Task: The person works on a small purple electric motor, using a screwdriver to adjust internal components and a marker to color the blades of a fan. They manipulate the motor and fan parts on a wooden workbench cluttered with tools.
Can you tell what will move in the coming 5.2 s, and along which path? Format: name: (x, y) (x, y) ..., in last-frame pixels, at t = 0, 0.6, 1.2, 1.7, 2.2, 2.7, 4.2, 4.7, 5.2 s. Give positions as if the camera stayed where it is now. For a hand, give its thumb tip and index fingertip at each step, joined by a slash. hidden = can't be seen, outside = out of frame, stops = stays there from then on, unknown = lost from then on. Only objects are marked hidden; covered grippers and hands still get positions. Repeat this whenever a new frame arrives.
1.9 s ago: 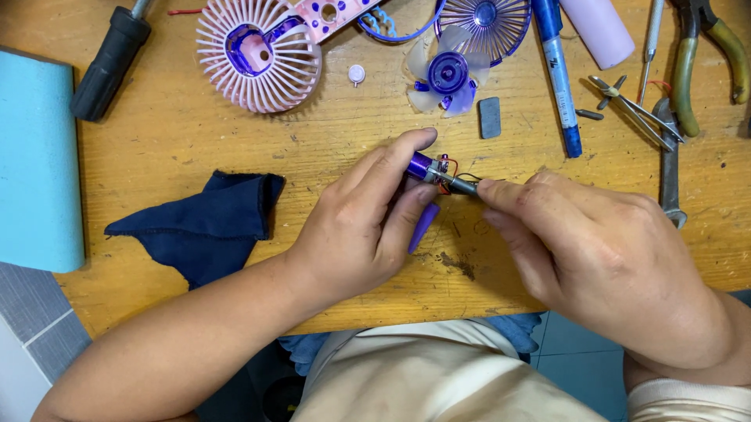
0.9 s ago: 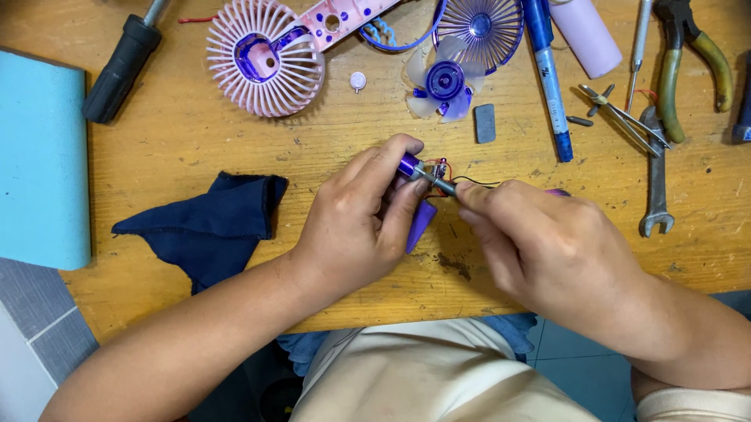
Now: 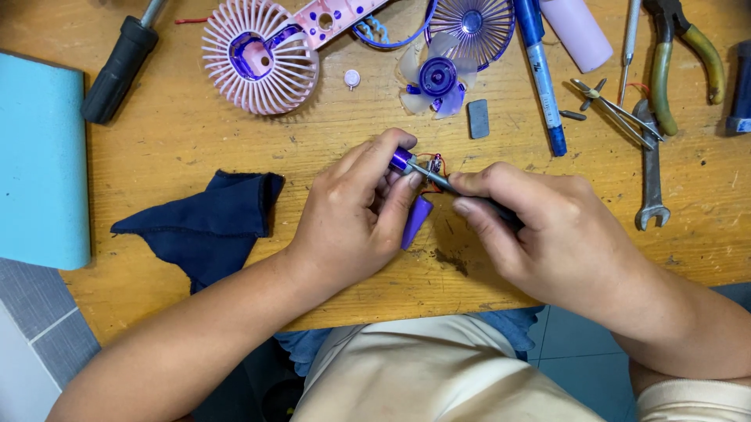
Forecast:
small purple electric motor: (402, 161) (407, 158) (411, 160) (412, 168) (413, 175) (405, 167) (405, 167) (401, 160) (415, 154)
slim dark precision screwdriver: (474, 198) (478, 192) (480, 193) (488, 202) (480, 199) (472, 198) (474, 199) (512, 183) (503, 193)
left hand: (412, 178)/(412, 145) (420, 178)/(417, 138) (418, 175)/(423, 133) (428, 197)/(439, 154) (421, 188)/(427, 152) (408, 183)/(417, 143) (408, 185)/(419, 145) (425, 174)/(436, 126) (417, 176)/(434, 127)
right hand: (463, 213)/(456, 189) (473, 207)/(463, 181) (480, 212)/(468, 184) (485, 221)/(473, 193) (473, 215)/(464, 188) (467, 213)/(463, 191) (468, 210)/(460, 190) (504, 195)/(501, 170) (509, 208)/(499, 182)

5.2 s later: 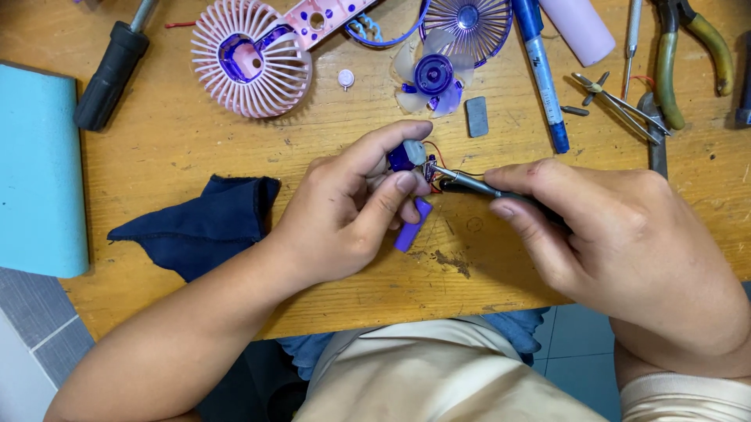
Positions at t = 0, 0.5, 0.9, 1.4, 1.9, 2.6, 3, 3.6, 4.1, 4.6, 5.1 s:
small purple electric motor: (407, 156) (413, 163) (413, 166) (410, 168) (409, 168) (408, 167) (407, 166) (408, 166) (406, 172) (409, 177) (412, 182)
slim dark precision screwdriver: (499, 195) (496, 197) (494, 198) (492, 197) (491, 198) (490, 196) (491, 195) (489, 196) (483, 198) (488, 199) (490, 201)
left hand: (409, 179)/(426, 128) (418, 190)/(424, 140) (424, 191)/(428, 134) (420, 190)/(426, 150) (423, 190)/(424, 151) (423, 188)/(423, 145) (421, 185)/(423, 144) (421, 186)/(421, 142) (416, 186)/(419, 150) (417, 191)/(425, 160) (421, 196)/(429, 166)
right hand: (505, 209)/(494, 183) (498, 214)/(484, 182) (497, 214)/(483, 182) (497, 210)/(483, 180) (494, 210)/(478, 180) (493, 208)/(476, 180) (493, 206)/(478, 178) (493, 207)/(478, 180) (483, 213)/(474, 188) (480, 211)/(470, 190) (484, 209)/(474, 198)

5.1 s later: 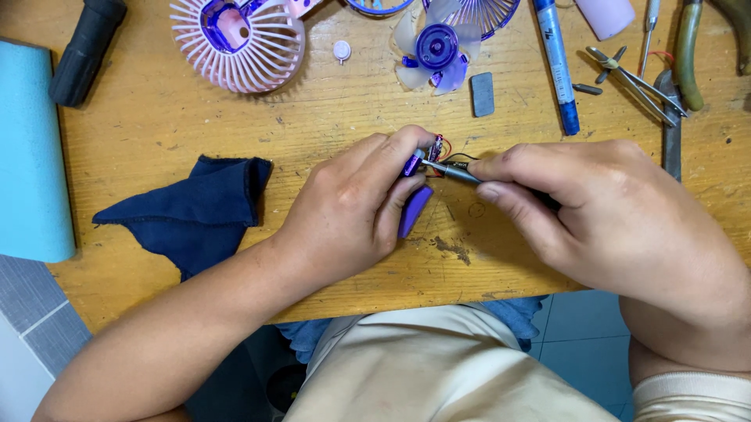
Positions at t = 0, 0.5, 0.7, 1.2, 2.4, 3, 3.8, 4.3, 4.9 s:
small purple electric motor: (413, 163) (413, 164) (414, 167) (413, 167) (412, 170) (403, 151) (407, 148) (410, 154) (409, 158)
slim dark precision screwdriver: (495, 184) (497, 185) (499, 183) (500, 182) (499, 174) (519, 157) (495, 169) (496, 168) (539, 158)
left hand: (422, 178)/(431, 145) (424, 184)/(432, 151) (422, 185)/(434, 149) (424, 186)/(432, 150) (420, 187)/(433, 149) (423, 176)/(435, 142) (408, 163)/(429, 134) (409, 167)/(431, 143) (417, 176)/(431, 144)
right hand: (488, 192)/(478, 181) (492, 191)/(486, 185) (489, 188)/(481, 185) (490, 186)/(475, 178) (490, 180)/(477, 180) (511, 172)/(498, 142) (503, 173)/(483, 152) (498, 178)/(483, 157) (539, 171)/(532, 136)

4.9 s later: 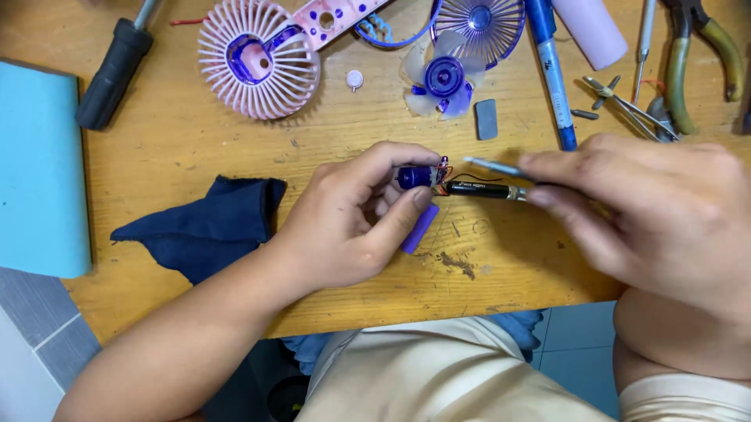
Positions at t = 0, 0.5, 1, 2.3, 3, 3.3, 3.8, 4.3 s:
small purple electric motor: (417, 177) (415, 167) (417, 168) (407, 178) (406, 173) (410, 185) (417, 184) (424, 191)
slim dark precision screwdriver: (540, 178) (502, 185) (502, 189) (491, 194) (488, 191) (495, 202) (506, 196) (505, 205)
left hand: (424, 194)/(437, 164) (420, 184)/(436, 152) (421, 184)/(437, 153) (411, 189)/(433, 168) (412, 190)/(430, 172) (413, 196)/(434, 180) (421, 197)/(440, 171) (429, 207)/(444, 176)
right hand: (540, 190)/(533, 157) (505, 196)/(487, 169) (508, 197)/(482, 172) (482, 210)/(474, 190) (480, 199)/(470, 186) (483, 217)/(470, 199) (509, 212)/(492, 188) (513, 217)/(492, 199)

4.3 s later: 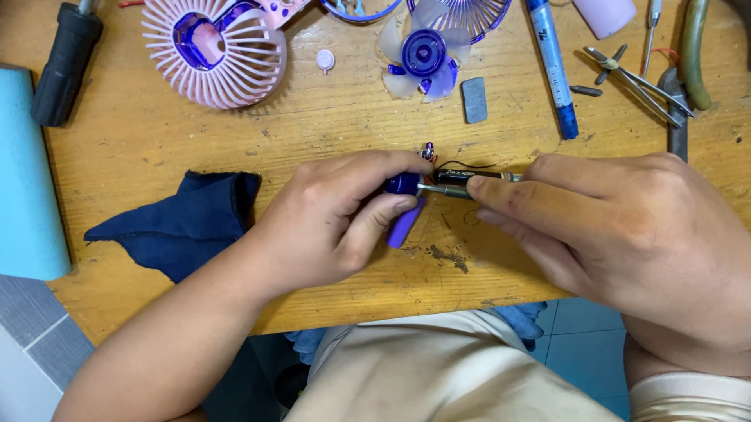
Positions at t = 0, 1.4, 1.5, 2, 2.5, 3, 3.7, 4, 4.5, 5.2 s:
small purple electric motor: (404, 183) (392, 186) (396, 183) (399, 171) (400, 174) (404, 196) (401, 193) (397, 193) (401, 197) (391, 161)
slim dark precision screwdriver: (493, 197) (483, 198) (488, 193) (494, 189) (487, 191) (488, 213) (485, 206) (486, 206) (491, 208) (597, 101)
left hand: (409, 201)/(425, 167) (399, 197)/(419, 174) (402, 196)/(422, 176) (399, 191)/(426, 160) (404, 188)/(426, 160) (410, 210)/(425, 183) (407, 205)/(421, 177) (405, 206)/(419, 176) (408, 209)/(425, 181) (397, 182)/(414, 144)
right hand: (501, 209)/(478, 190) (484, 212)/(464, 190) (490, 208)/(471, 187) (486, 198)/(481, 178) (490, 198)/(475, 184) (510, 215)/(478, 201) (497, 207)/(472, 194) (491, 210)/(471, 191) (491, 220)/(475, 202) (577, 120)/(571, 84)

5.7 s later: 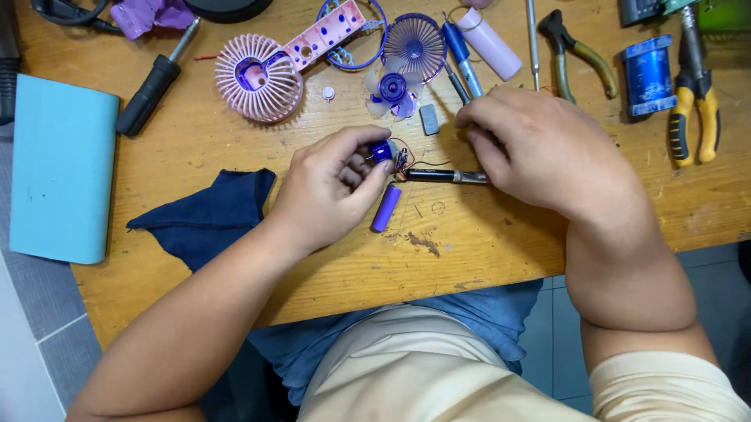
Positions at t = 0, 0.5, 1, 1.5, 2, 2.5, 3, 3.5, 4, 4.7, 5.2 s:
small purple electric motor: (383, 151) (369, 145) (368, 147) (370, 148) (371, 143) (373, 139) (373, 139) (373, 139) (373, 139) hidden hidden
slim dark precision screwdriver: (466, 101) (466, 126) (468, 131) (462, 123) (453, 113) stops
translucent fan blade with purple hub: (392, 87) (392, 87) (392, 87) (407, 101) (403, 164) (393, 166) (401, 172) (384, 171) (361, 161) (362, 154) (375, 166)
blue marker pen: (467, 70) (467, 70) (467, 70) (467, 70) (467, 70) (467, 70) (467, 70) (474, 72) (507, 79) (496, 88) (494, 135)
blue marker cap: (455, 42) (455, 42) (455, 42) (455, 42) (455, 42) (455, 42) (455, 42) (460, 46) (481, 56) (478, 73) (457, 64)
left hand: (387, 166)/(388, 138) (368, 160)/(373, 137) (365, 162)/(368, 143) (366, 162)/(365, 137) (387, 180)/(368, 116) (386, 181)/(386, 153) (388, 195)/(400, 181) (385, 182)/(383, 167) (366, 170)/(349, 161) (353, 153)/(371, 148) (372, 171)/(380, 140)
right hand: (475, 136)/(463, 126) (471, 153)/(473, 148) (437, 132)/(444, 75) (412, 113)/(407, 86) (427, 156)/(445, 137) (425, 170)/(424, 128) (436, 156)/(432, 149) (478, 98)/(489, 57) (500, 79)/(497, 58) (484, 89)/(489, 71) (469, 135)/(490, 74)

